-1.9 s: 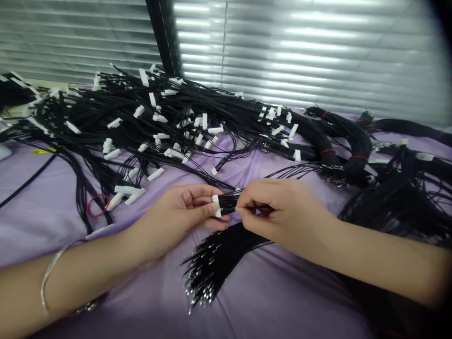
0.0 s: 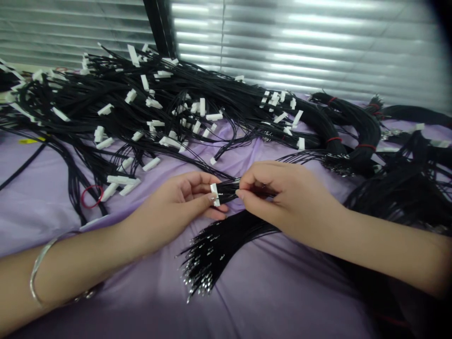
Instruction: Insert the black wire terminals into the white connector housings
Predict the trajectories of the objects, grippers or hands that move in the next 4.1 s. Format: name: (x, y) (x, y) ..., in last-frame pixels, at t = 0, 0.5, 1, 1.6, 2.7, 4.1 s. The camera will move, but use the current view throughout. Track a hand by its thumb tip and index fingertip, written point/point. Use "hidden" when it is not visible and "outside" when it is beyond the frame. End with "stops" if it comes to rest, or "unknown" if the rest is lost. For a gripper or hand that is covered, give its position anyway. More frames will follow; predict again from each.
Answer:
right hand: (244, 193)/(246, 203) (243, 197)/(249, 208) (237, 198)/(241, 208) (251, 193)/(241, 198) (239, 202)/(243, 209) (232, 241)/(232, 239)

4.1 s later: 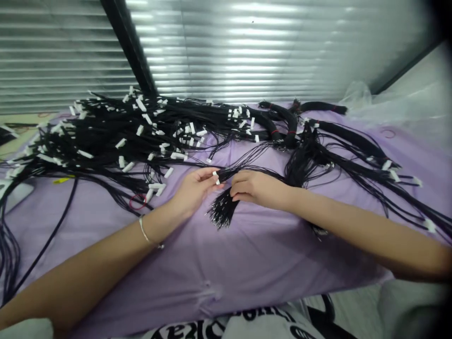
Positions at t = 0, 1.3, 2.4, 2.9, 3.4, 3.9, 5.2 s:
black wire harness with white connector: (222, 175) (227, 186) stops
left hand: (224, 176)/(222, 171) (229, 190)/(227, 183) stops

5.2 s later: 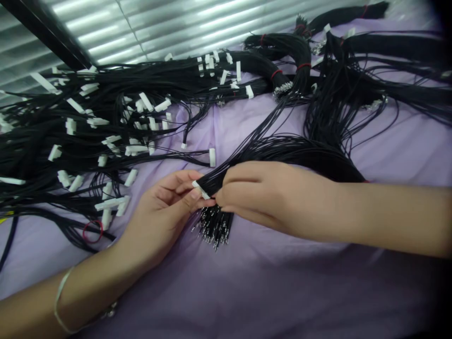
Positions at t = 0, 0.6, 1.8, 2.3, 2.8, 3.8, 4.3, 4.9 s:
black wire harness with white connector: (210, 182) (209, 184) (219, 164) hidden outside hidden hidden hidden
left hand: (209, 192)/(206, 179) (213, 192)/(210, 180) (209, 199)/(209, 161) (242, 256)/(248, 198) (227, 233)/(244, 193) (226, 259)/(245, 209) (216, 256)/(245, 230) (163, 187)/(188, 148)
right hand: (228, 204)/(224, 207) (222, 190)/(227, 197) (265, 119)/(262, 118) unknown

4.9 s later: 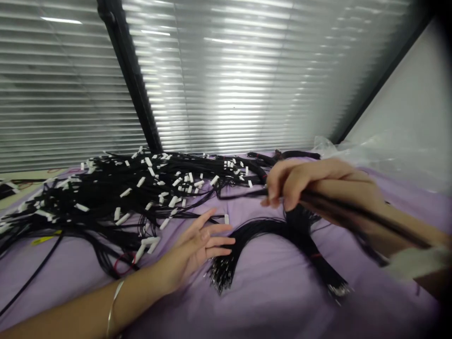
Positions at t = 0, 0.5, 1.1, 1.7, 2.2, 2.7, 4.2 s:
black wire harness with wide white connector: (318, 202) (273, 231) (267, 196) (256, 221) (236, 216) (224, 195) (249, 232)
left hand: (212, 228)/(217, 210) (221, 232)/(223, 229) (226, 243)/(226, 243) (201, 218)/(198, 202) (220, 240)/(215, 221) (212, 233)/(209, 214) (240, 170)/(235, 159)
right hand: (293, 187)/(286, 211) (249, 222)/(250, 221) (254, 191)/(240, 186) (257, 236)/(239, 232) (255, 257)/(239, 240) (221, 183)/(228, 191) (257, 280)/(238, 262)

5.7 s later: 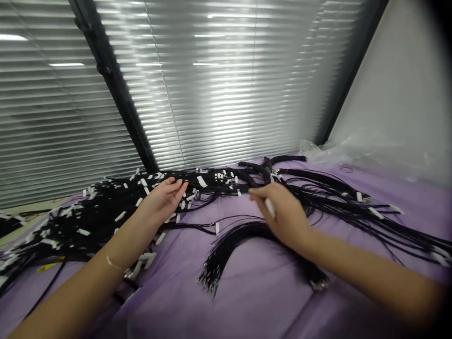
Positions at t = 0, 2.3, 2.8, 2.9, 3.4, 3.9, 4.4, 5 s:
tangled black wire harness with white connectors: hidden (213, 204) (212, 212) (171, 171) (158, 164) (176, 179) (180, 255) (196, 273)
thin black wire harness with white connector: hidden hidden hidden hidden (107, 137) (130, 159) (152, 180) (173, 182)
left hand: (182, 186)/(174, 180) (213, 216)/(214, 197) (207, 209)/(212, 205) (179, 180)/(179, 176) (121, 160)/(102, 161) unknown

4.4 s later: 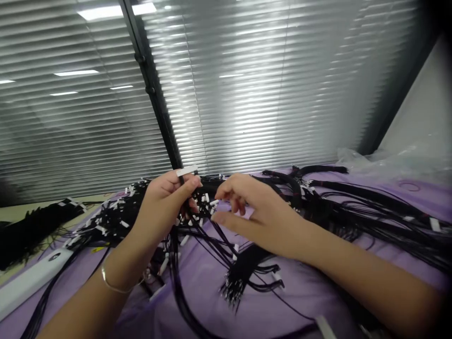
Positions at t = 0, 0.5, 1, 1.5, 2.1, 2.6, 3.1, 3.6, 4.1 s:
tangled black wire harness with white connectors: (208, 254) (222, 276) (262, 291) (244, 260) (230, 261) (223, 237) (200, 220) (199, 227) (208, 230)
thin black wire harness with white connector: (185, 181) (203, 183) (119, 154) hidden hidden hidden hidden hidden hidden
left hand: (201, 180)/(201, 185) (202, 178)/(210, 180) (81, 143)/(96, 147) (184, 186)/(182, 169) (210, 204)/(222, 201) (211, 198)/(211, 200) (190, 195)/(185, 198) (186, 195)/(191, 205) (197, 203)/(202, 214)
right hand: (213, 217)/(216, 202) (223, 208)/(223, 214) (259, 216)/(245, 216) (245, 198)/(243, 201) (237, 195)/(234, 194) (227, 188)/(225, 183) (243, 205)/(246, 217) (261, 223)/(255, 224) (248, 206)/(249, 219)

